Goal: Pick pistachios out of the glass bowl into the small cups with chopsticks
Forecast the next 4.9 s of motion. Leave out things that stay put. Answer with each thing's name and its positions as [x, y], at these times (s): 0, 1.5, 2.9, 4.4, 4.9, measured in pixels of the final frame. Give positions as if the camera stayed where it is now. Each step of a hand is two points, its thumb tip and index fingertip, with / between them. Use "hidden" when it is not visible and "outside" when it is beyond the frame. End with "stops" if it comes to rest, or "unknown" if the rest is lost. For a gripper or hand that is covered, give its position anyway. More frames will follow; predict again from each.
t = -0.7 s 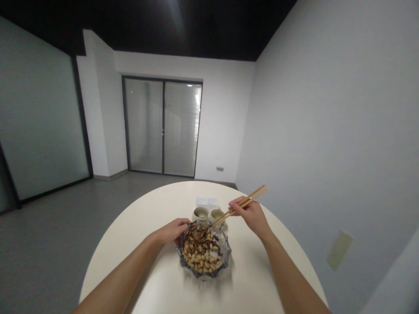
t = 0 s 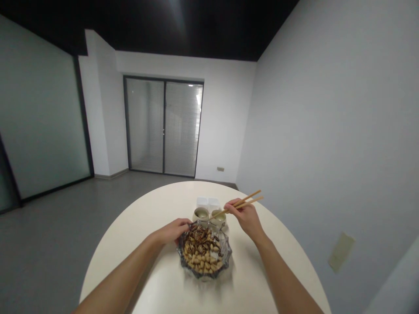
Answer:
pair of wooden chopsticks: [238, 205] [237, 221] [238, 214] [237, 218] [235, 220]
right hand: [225, 205]/[225, 208] [223, 223]/[226, 228] [226, 211]/[227, 214] [226, 216]/[228, 221] [222, 220]/[225, 225]

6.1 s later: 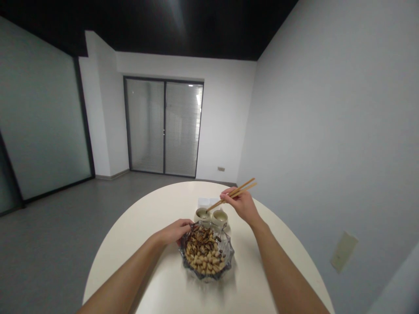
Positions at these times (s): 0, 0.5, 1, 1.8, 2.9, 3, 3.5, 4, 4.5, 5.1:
pair of wooden chopsticks: [232, 195] [235, 205] [239, 221] [238, 223] [225, 207] [228, 207] [240, 219] [231, 228] [231, 230] [235, 227]
right hand: [221, 195]/[221, 197] [224, 205]/[225, 208] [228, 218]/[230, 222] [227, 221]/[229, 225] [214, 206]/[213, 209] [216, 206]/[216, 209] [228, 218]/[231, 223] [217, 234]/[222, 237] [219, 236]/[222, 239] [222, 233]/[225, 235]

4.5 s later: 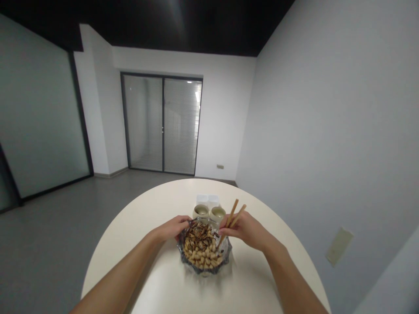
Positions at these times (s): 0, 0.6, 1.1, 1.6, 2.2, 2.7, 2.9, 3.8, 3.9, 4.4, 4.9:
pair of wooden chopsticks: [228, 225] [233, 222] [231, 222] [233, 221] [232, 221] [231, 222] [230, 223] [235, 221] [234, 221] [232, 224] [237, 215]
right hand: [216, 231]/[220, 234] [220, 228]/[223, 230] [219, 228]/[222, 230] [221, 224]/[223, 226] [220, 225]/[222, 227] [218, 228]/[221, 229] [218, 228]/[220, 230] [224, 225]/[224, 225] [222, 226]/[224, 227] [219, 232]/[221, 232] [223, 219]/[223, 219]

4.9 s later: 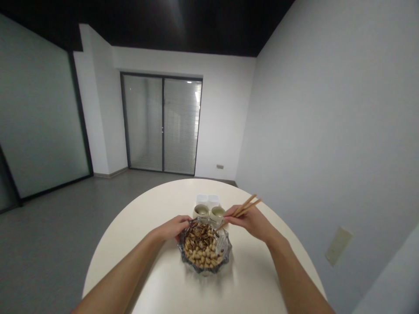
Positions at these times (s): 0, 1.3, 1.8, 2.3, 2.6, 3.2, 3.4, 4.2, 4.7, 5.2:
pair of wooden chopsticks: [236, 215] [231, 215] [232, 218] [237, 216] [234, 218] [235, 217] [236, 217] [237, 218] [234, 223] [235, 221]
right hand: [223, 218]/[222, 219] [220, 218]/[221, 219] [220, 225]/[222, 226] [225, 217]/[227, 220] [222, 219]/[224, 221] [224, 217]/[226, 221] [225, 215]/[227, 219] [227, 222]/[230, 225] [223, 226]/[226, 230] [222, 225]/[225, 229]

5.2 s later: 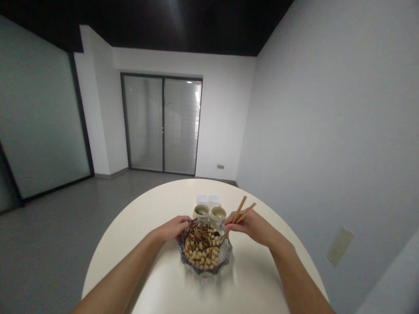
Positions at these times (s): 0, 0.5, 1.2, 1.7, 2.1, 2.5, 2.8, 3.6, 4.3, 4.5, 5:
pair of wooden chopsticks: [235, 222] [234, 222] [236, 198] [223, 200] [228, 205] [230, 207] [240, 209] [238, 218] [237, 222] [240, 220] [234, 200]
right hand: [222, 226]/[225, 230] [221, 228]/[224, 231] [221, 203]/[221, 204] [212, 200]/[213, 203] [215, 205]/[214, 205] [218, 205]/[216, 205] [227, 208]/[226, 210] [228, 220]/[229, 222] [226, 225]/[226, 225] [229, 223]/[228, 223] [221, 200]/[220, 200]

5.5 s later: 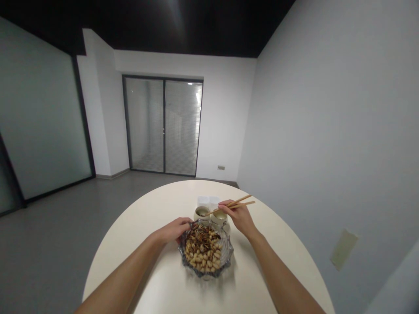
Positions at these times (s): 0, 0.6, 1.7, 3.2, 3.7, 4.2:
pair of wooden chopsticks: [231, 206] [241, 220] [238, 224] [236, 207] [225, 198] [234, 187]
right hand: [219, 205]/[219, 206] [231, 217]/[231, 219] [228, 227]/[229, 229] [221, 206]/[220, 207] [213, 199]/[213, 202] [225, 185]/[225, 190]

